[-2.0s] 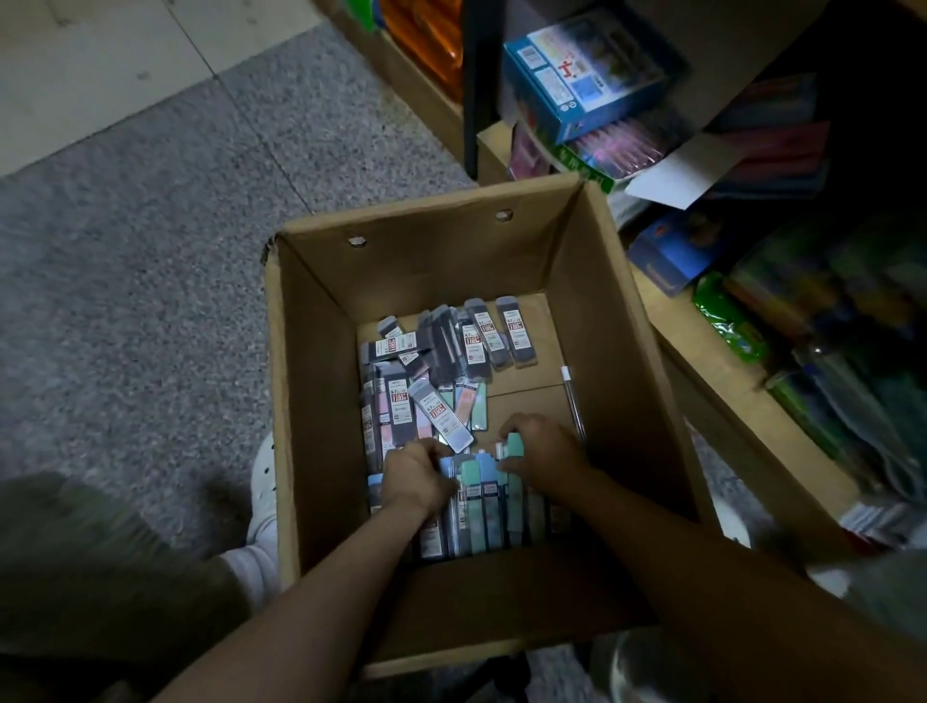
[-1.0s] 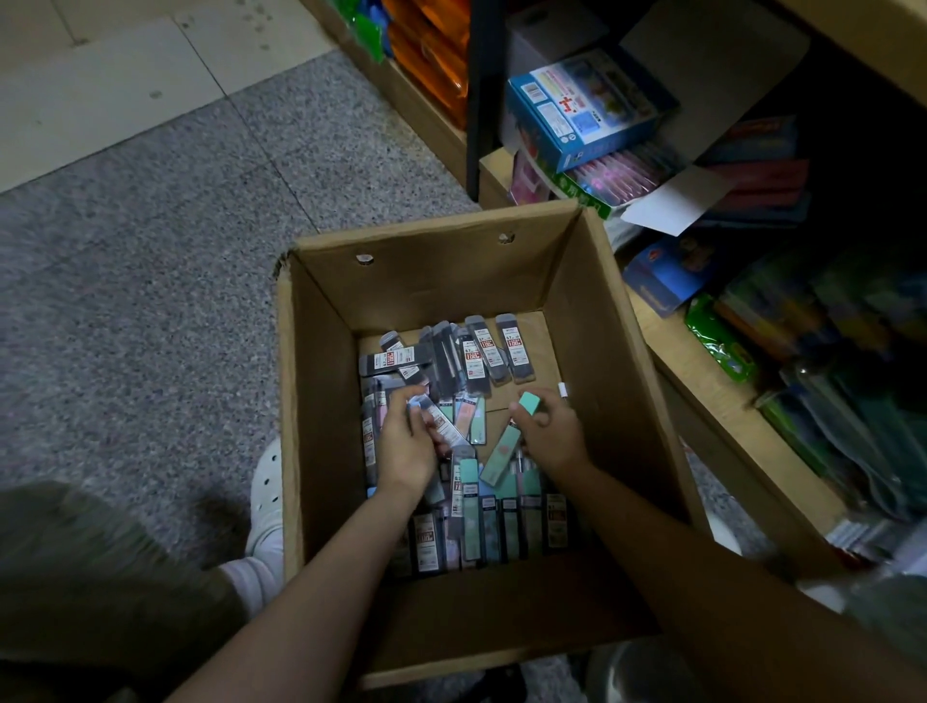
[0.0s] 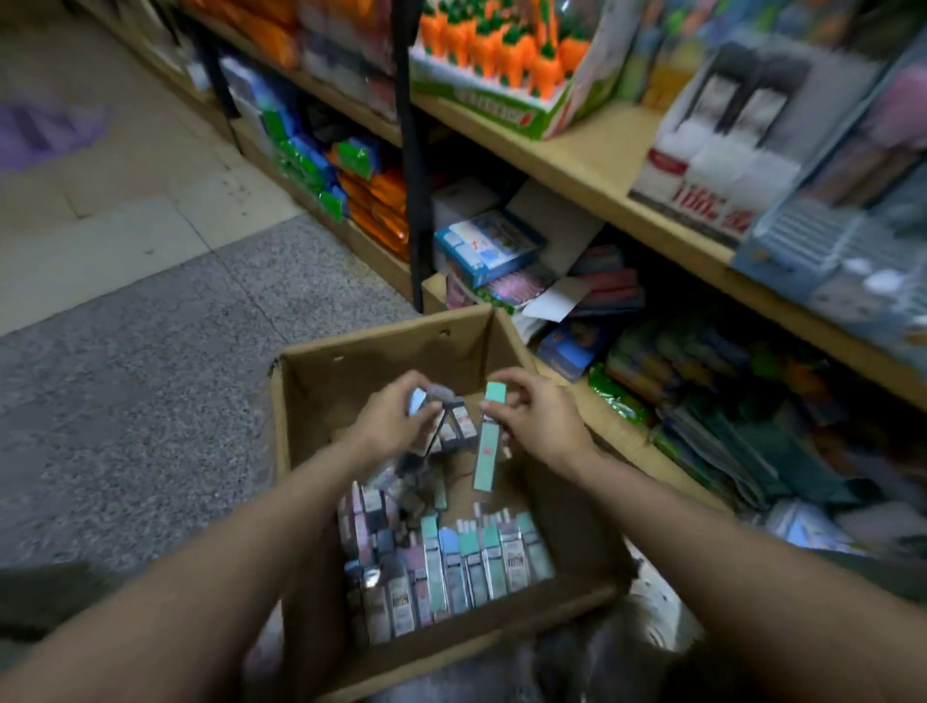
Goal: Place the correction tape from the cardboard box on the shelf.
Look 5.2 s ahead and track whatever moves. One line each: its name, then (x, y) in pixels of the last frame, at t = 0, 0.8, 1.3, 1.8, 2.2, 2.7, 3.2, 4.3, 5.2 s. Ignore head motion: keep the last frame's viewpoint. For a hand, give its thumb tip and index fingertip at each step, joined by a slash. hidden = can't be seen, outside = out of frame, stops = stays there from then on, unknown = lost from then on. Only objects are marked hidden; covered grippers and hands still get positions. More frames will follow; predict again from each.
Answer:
green lead refill case: (490, 436) outside outside outside outside stops
blue lead refill case: (416, 413) (677, 257) (711, 258) (710, 263) (706, 247) (657, 202) (638, 162) (677, 148) outside
grey labelled lead refill case: (435, 419) (738, 269) (779, 260) (781, 261) (777, 247) (843, 68) (783, 74) (764, 103) (754, 111)
left hand: (437, 401)/(431, 398) (770, 214)/(794, 148) (808, 205)/(825, 149) (807, 206)/(813, 151) (811, 189)/(800, 179) (686, 178)/(686, 95) (648, 130)/(672, 100) (688, 120)/(697, 115) (805, 205)/(819, 150)
right hand: (480, 405)/(486, 383) outside outside outside outside outside outside (824, 43)/(816, 21) outside

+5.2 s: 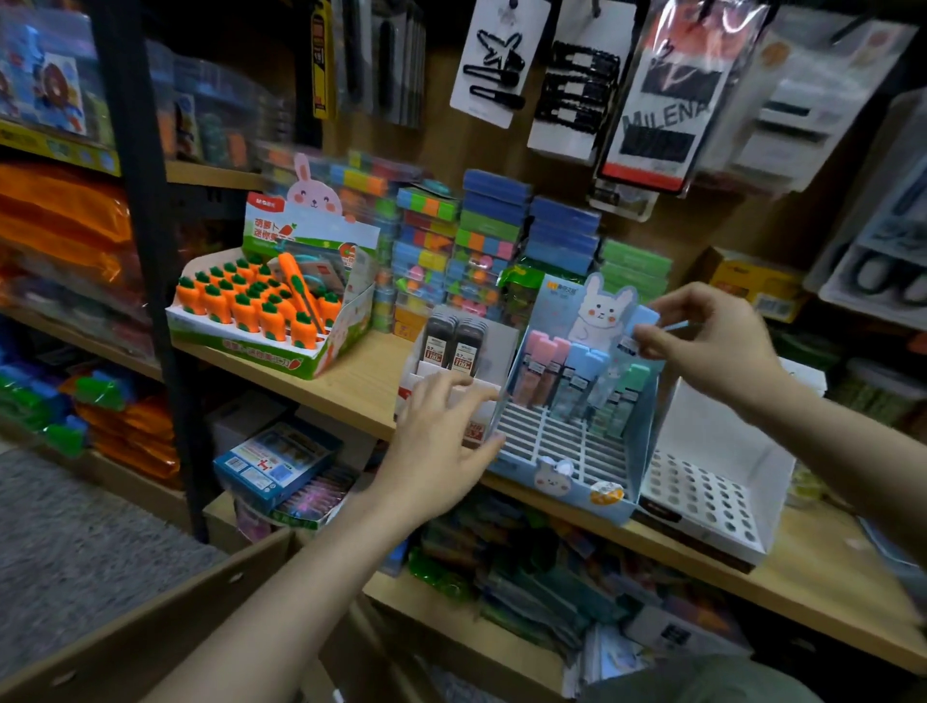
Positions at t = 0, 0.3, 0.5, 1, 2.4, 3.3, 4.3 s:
blue lead refill case: (620, 362) (598, 381) (587, 383) stops
grey labelled lead refill case: hidden hidden hidden hidden hidden (271, 669) outside
left hand: (505, 430)/(502, 391) (509, 481)/(515, 433) (508, 483)/(513, 435) (504, 488)/(517, 439) (366, 561)/(373, 551) outside outside
right hand: (633, 326)/(650, 315) (607, 351)/(618, 345) (596, 356)/(606, 350) (596, 352)/(602, 342) (396, 569)/(395, 567) (253, 702)/(254, 676) outside

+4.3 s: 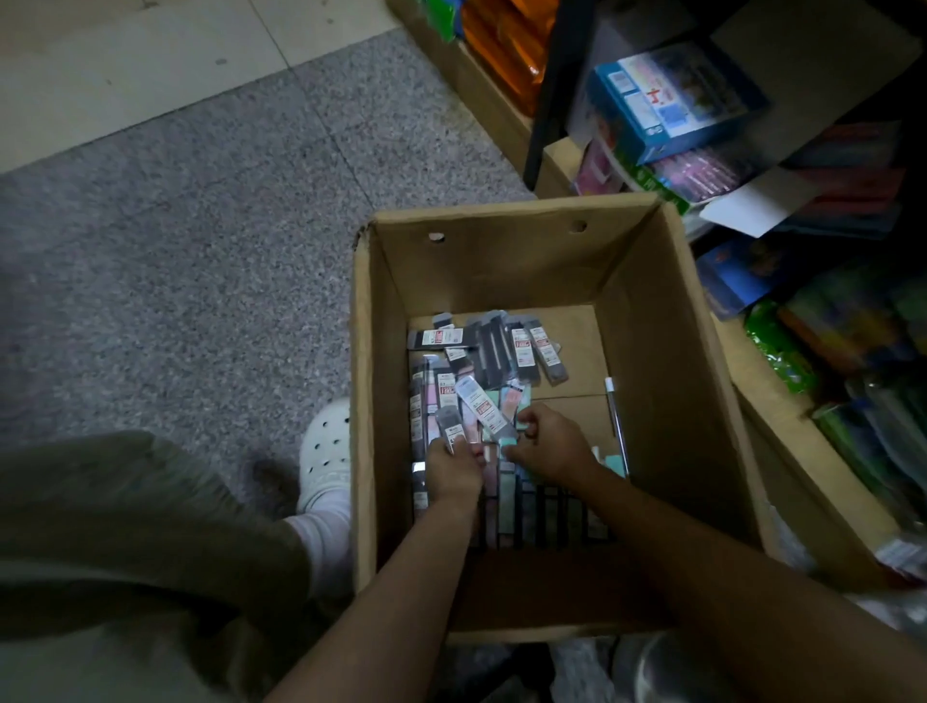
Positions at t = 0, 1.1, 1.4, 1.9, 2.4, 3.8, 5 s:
grey labelled lead refill case: (452, 432) (833, 227) outside outside outside outside outside
left hand: (456, 438)/(468, 444) outside outside unknown
right hand: (504, 449)/(521, 422) outside unknown

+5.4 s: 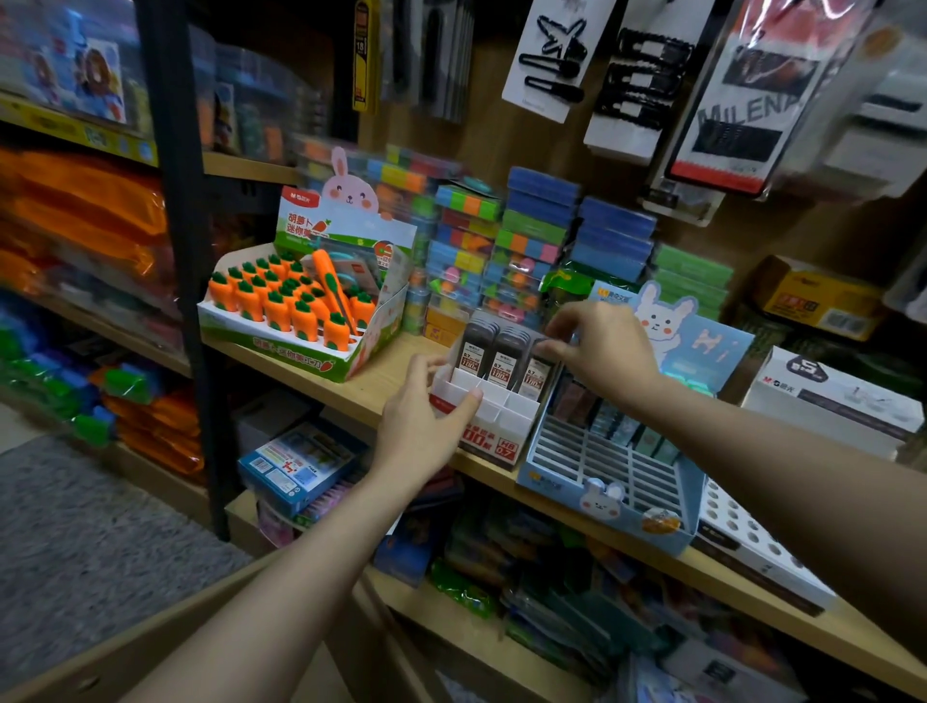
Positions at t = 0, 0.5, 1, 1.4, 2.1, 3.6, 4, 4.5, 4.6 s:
left hand: (479, 387)/(452, 363) (453, 444)/(442, 404) outside outside outside outside outside outside outside
right hand: (535, 341)/(547, 333) (518, 368)/(508, 365) outside outside outside outside outside outside outside

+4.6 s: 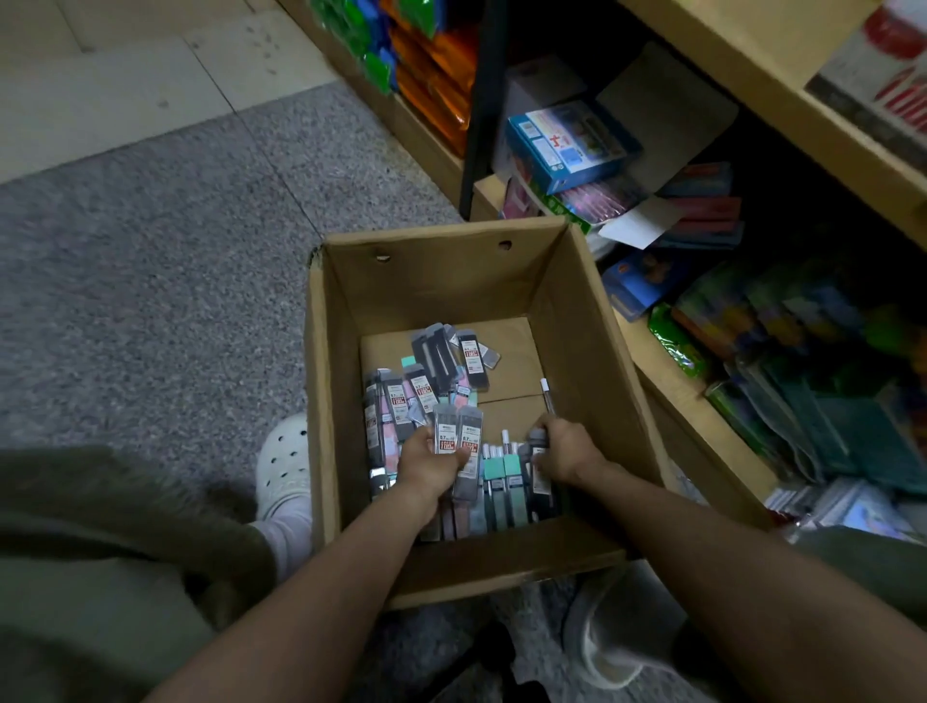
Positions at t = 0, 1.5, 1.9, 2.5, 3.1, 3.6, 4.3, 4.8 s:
grey labelled lead refill case: (468, 451) (681, 208) outside outside outside outside outside outside
grey labelled lead refill case: (446, 441) (648, 175) (901, 112) outside outside outside (888, 15) (916, 17)
green lead refill case: hidden (845, 201) outside outside outside outside outside outside
left hand: (465, 449)/(451, 432) (679, 202)/(702, 146) outside outside outside outside outside outside
right hand: (534, 455)/(531, 435) (847, 152)/(901, 104) outside outside outside outside outside outside

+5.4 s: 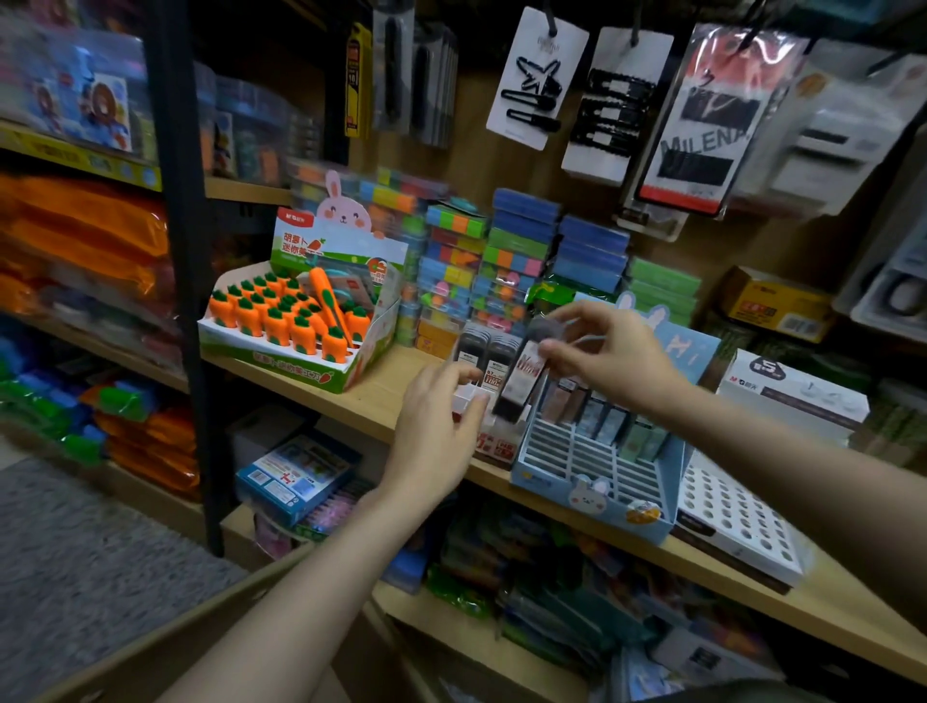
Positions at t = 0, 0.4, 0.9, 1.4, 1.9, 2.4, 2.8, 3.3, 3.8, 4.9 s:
grey labelled lead refill case: hidden hidden hidden hidden hidden outside outside outside outside (474, 534)
pink lead refill case: hidden hidden hidden hidden hidden outside outside outside outside (559, 491)
left hand: (486, 391)/(484, 373) (490, 462)/(497, 399) (486, 461)/(497, 402) (481, 464)/(501, 403) (370, 617)/(378, 612) outside outside outside outside (479, 525)/(478, 463)
right hand: (540, 346)/(546, 327) (547, 328)/(559, 307) (537, 338)/(544, 321) (539, 361)/(536, 346) (429, 610)/(416, 610) outside outside outside outside (557, 477)/(574, 437)

